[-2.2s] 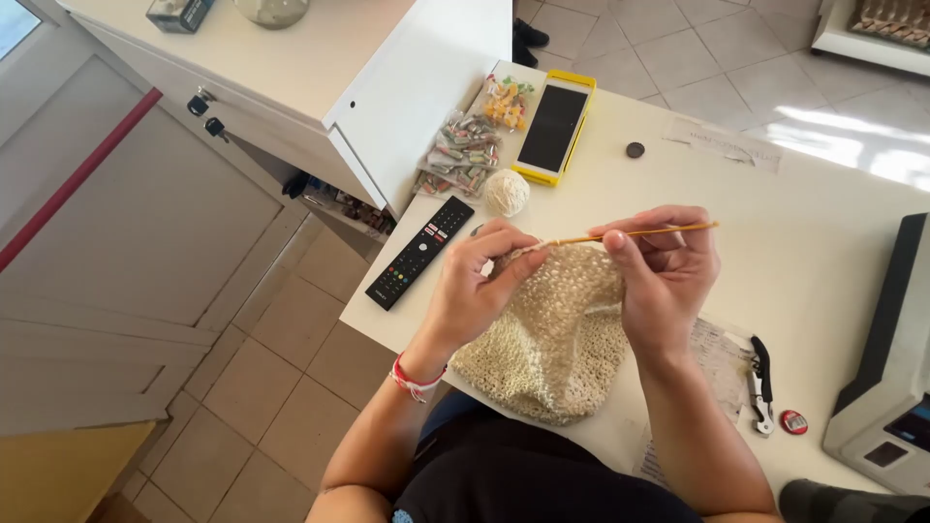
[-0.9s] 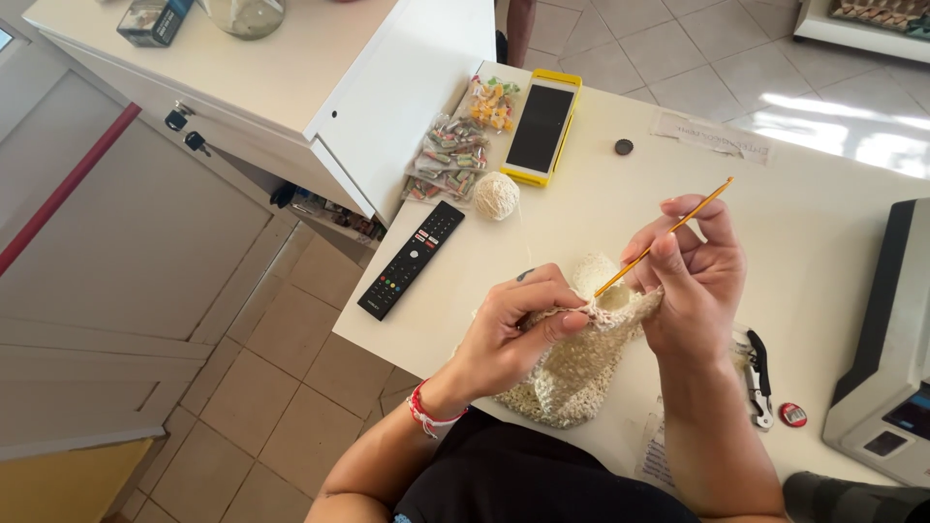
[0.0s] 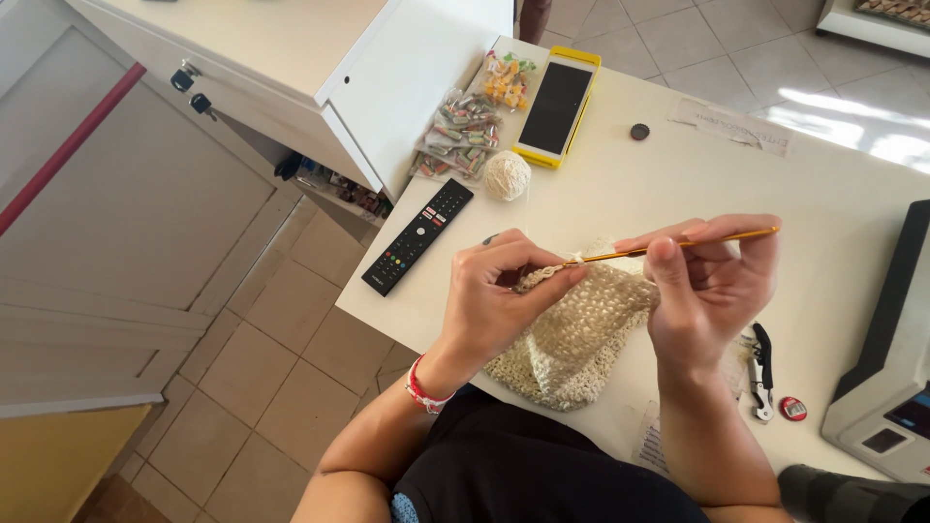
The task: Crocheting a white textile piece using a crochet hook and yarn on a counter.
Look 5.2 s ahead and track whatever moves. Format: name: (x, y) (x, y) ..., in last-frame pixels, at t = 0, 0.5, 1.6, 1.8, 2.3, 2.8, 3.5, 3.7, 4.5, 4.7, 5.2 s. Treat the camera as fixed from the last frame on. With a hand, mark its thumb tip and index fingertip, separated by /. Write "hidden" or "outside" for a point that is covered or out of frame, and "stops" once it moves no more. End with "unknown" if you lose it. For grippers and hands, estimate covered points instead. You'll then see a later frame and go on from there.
orange crochet hook: (671, 245) (674, 267) (702, 270) (677, 284) (677, 304) (707, 294) (649, 304) (632, 305) (658, 255) (629, 301) (663, 238)
left hand: (582, 271)/(571, 270) (581, 265)/(564, 270) (570, 253)/(577, 238) (569, 254)/(574, 238) (573, 250)/(574, 235) (573, 255)/(579, 264) (574, 251)/(576, 240) (576, 256)/(575, 245) (578, 259)/(583, 240) (571, 245)/(564, 247) (581, 277)/(586, 269)
right hand: (661, 232)/(696, 241) (652, 259)/(693, 268) (682, 260)/(727, 269) (651, 274)/(669, 282) (654, 290)/(696, 303) (701, 285)/(742, 302) (634, 288)/(662, 311) (607, 284)/(635, 311) (670, 242)/(689, 256) (611, 285)/(638, 303) (681, 226)/(685, 236)

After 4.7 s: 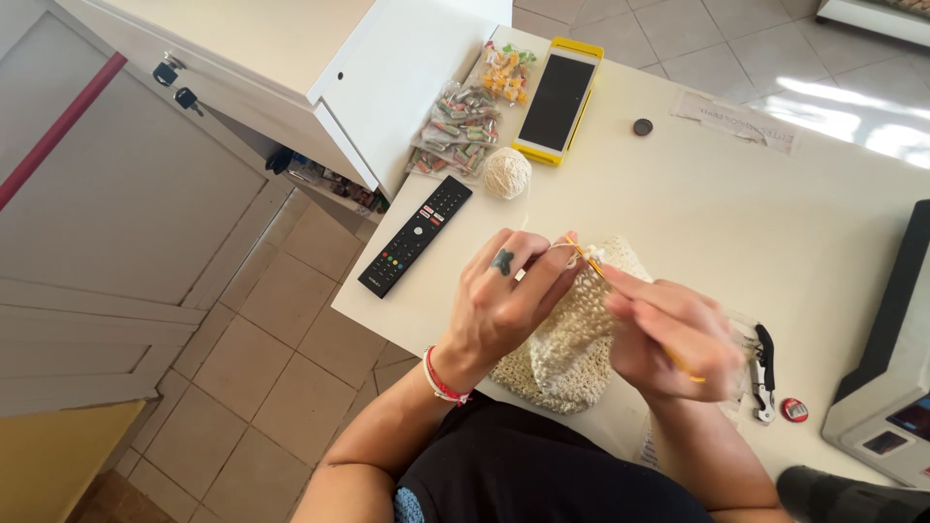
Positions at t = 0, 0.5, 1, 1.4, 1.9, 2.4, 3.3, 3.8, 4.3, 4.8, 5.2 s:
orange crochet hook: (639, 312) (673, 245) (667, 233) (653, 234) (638, 231) (598, 235) (624, 275) (670, 253) (658, 273) (674, 255) (685, 235)
cream crocheted textile piece: (568, 333) (578, 333) (577, 340) (574, 330) (571, 338) (556, 336) (557, 338) (568, 342) (568, 343) (579, 349) (577, 350)
left hand: (578, 253)/(571, 255) (588, 286)/(593, 277) (579, 278)/(596, 297) (586, 273)/(578, 271) (580, 263)/(581, 264) (527, 298)/(538, 283) (545, 270)/(546, 266) (569, 288)/(576, 281) (564, 272)/(553, 250) (592, 309)/(597, 284) (585, 318)/(597, 308)
right hand: (621, 296)/(649, 314) (693, 233)/(696, 242) (692, 210)/(690, 210) (671, 220)/(682, 232) (642, 227)/(600, 216) (570, 240)/(581, 233) (593, 265)/(616, 272) (644, 249)/(661, 249) (637, 269)/(669, 272) (668, 258)/(692, 247) (686, 234)/(695, 213)

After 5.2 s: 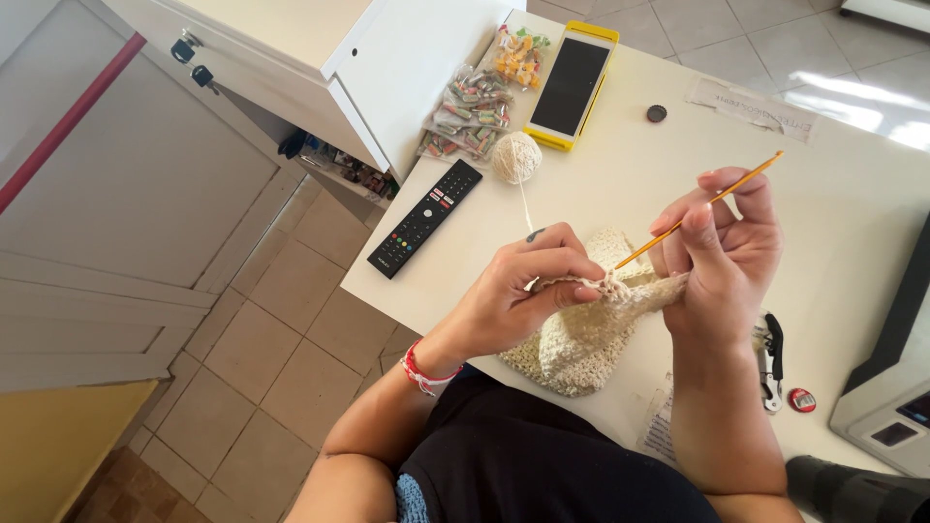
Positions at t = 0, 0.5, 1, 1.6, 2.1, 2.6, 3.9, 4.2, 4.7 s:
orange crochet hook: (696, 211) (691, 217) (701, 211) (703, 233) (671, 234) (676, 227) (711, 217) (711, 243) (654, 244)
left hand: (593, 292)/(605, 282) (591, 264)/(587, 256) (596, 256)/(602, 276) (603, 251)/(578, 257) (585, 237)/(590, 220) (581, 226)/(572, 209) (608, 248)/(598, 242) (604, 247)/(592, 238) (601, 237)/(597, 227)
right hand: (698, 209)/(707, 190) (697, 207)/(706, 224) (712, 198)/(725, 192) (684, 223)/(727, 229) (640, 230)/(683, 242) (657, 219)/(702, 227) (705, 205)/(744, 211) (694, 230)/(748, 245) (608, 240)/(649, 247)

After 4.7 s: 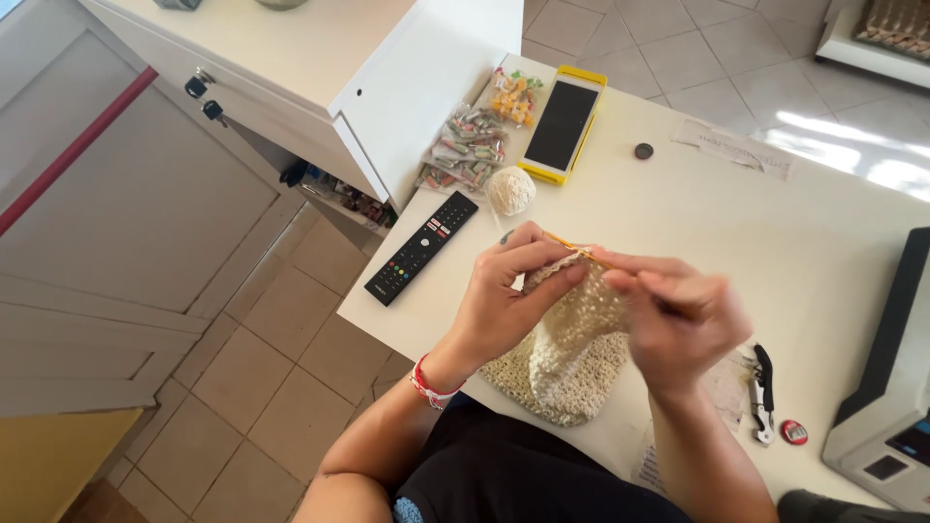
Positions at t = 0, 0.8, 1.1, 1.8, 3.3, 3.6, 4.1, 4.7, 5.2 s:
orange crochet hook: (639, 279) (618, 284) (686, 257) (675, 241) (668, 228) (678, 222) (643, 263) (683, 234) (625, 284)
cream crocheted textile piece: (571, 344) (569, 343) (585, 343) (586, 345) (552, 331) (564, 329) (562, 331) (570, 324) (561, 339)
left hand: (590, 271)/(586, 262) (578, 262)/(581, 251) (603, 306)/(611, 282) (591, 298)/(598, 298) (597, 244)/(600, 244) (576, 253)/(575, 256) (577, 248)/(577, 243) (584, 250)/(600, 248) (586, 253)/(584, 247)
right hand: (596, 275)/(634, 282) (604, 279)/(611, 298) (688, 252)/(714, 253) (683, 226)/(702, 233) (666, 222)/(644, 223) (663, 215)/(676, 222) (599, 239)/(624, 258) (682, 229)/(714, 227) (602, 269)/(625, 284)

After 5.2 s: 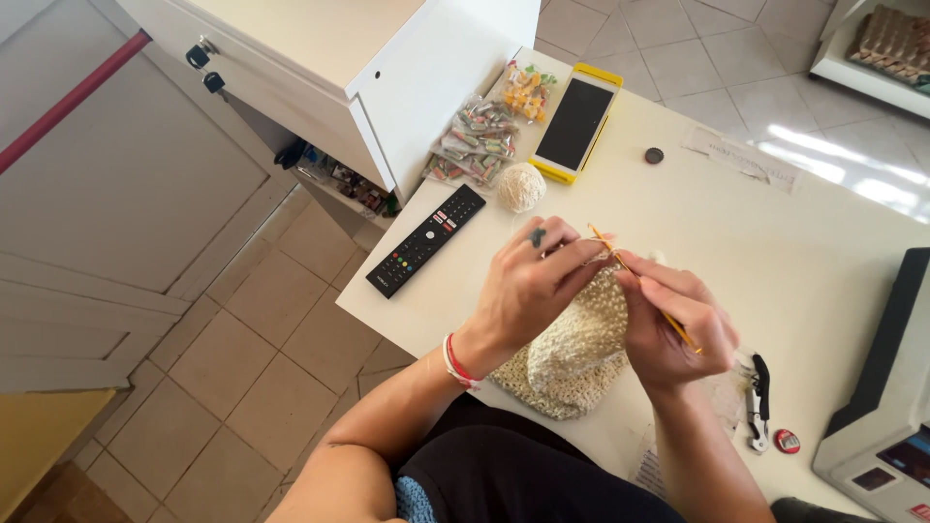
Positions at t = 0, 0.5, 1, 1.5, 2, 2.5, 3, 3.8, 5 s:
orange crochet hook: (645, 289) (717, 248) (699, 242) (734, 265) (712, 288) (727, 266) (717, 261) (736, 289) (737, 283)
cream crocheted textile piece: (575, 341) (593, 339) (604, 335) (612, 328) (606, 333) (612, 332) (611, 336) (619, 344) (613, 339)
left hand: (605, 256)/(603, 250) (613, 286)/(622, 291) (634, 293)/(632, 286) (650, 282)/(630, 280) (641, 279)/(611, 279) (639, 273)/(604, 297) (628, 275)/(641, 248) (640, 304)/(655, 287) (630, 291)/(626, 289)
right hand: (622, 273)/(645, 290) (716, 245)/(722, 233) (708, 228)/(716, 239) (736, 250)/(753, 262) (708, 276)/(731, 290) (733, 263)/(743, 270) (728, 252)/(734, 273) (745, 278)/(755, 293) (751, 267)/(770, 278)

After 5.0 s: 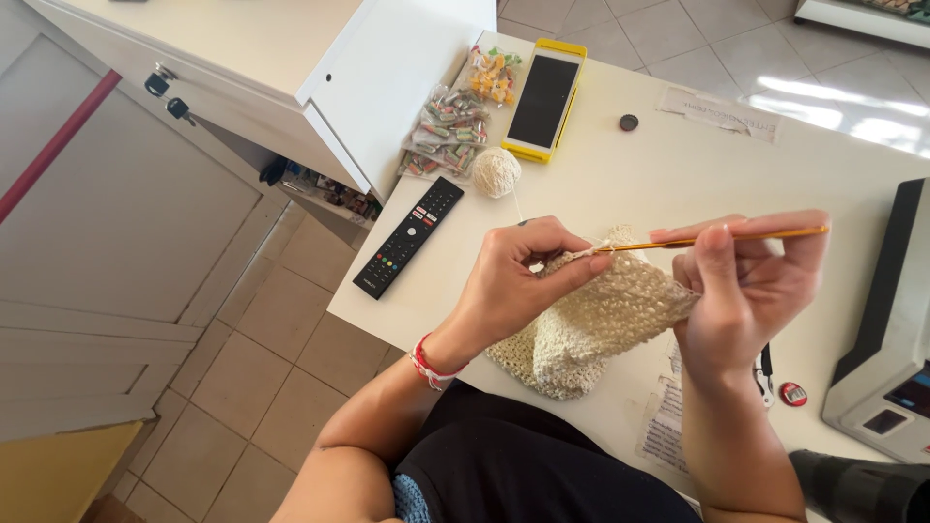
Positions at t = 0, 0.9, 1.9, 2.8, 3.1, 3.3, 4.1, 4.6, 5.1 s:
orange crochet hook: (709, 241) (673, 221) (721, 234) (690, 225) (683, 228) (674, 222) (738, 276) (639, 301) (735, 253)
cream crocheted textile piece: (593, 314) (586, 312) (598, 330) (586, 327) (583, 333) (580, 329) (588, 328) (579, 337) (592, 329)
left hand: (605, 263)/(601, 262) (588, 245)/(594, 228) (607, 290)/(620, 291) (582, 270)/(592, 286) (589, 277)/(594, 298) (608, 278)/(604, 283) (593, 276)/(603, 267) (609, 281)/(592, 269) (599, 281)/(615, 274)
right hand: (720, 223)/(743, 232) (690, 207)/(706, 219) (742, 220)/(747, 218) (713, 203)/(712, 219) (707, 205)/(706, 217) (693, 204)/(701, 223) (755, 272)/(764, 266) (615, 293)/(648, 312) (768, 243)/(770, 246)

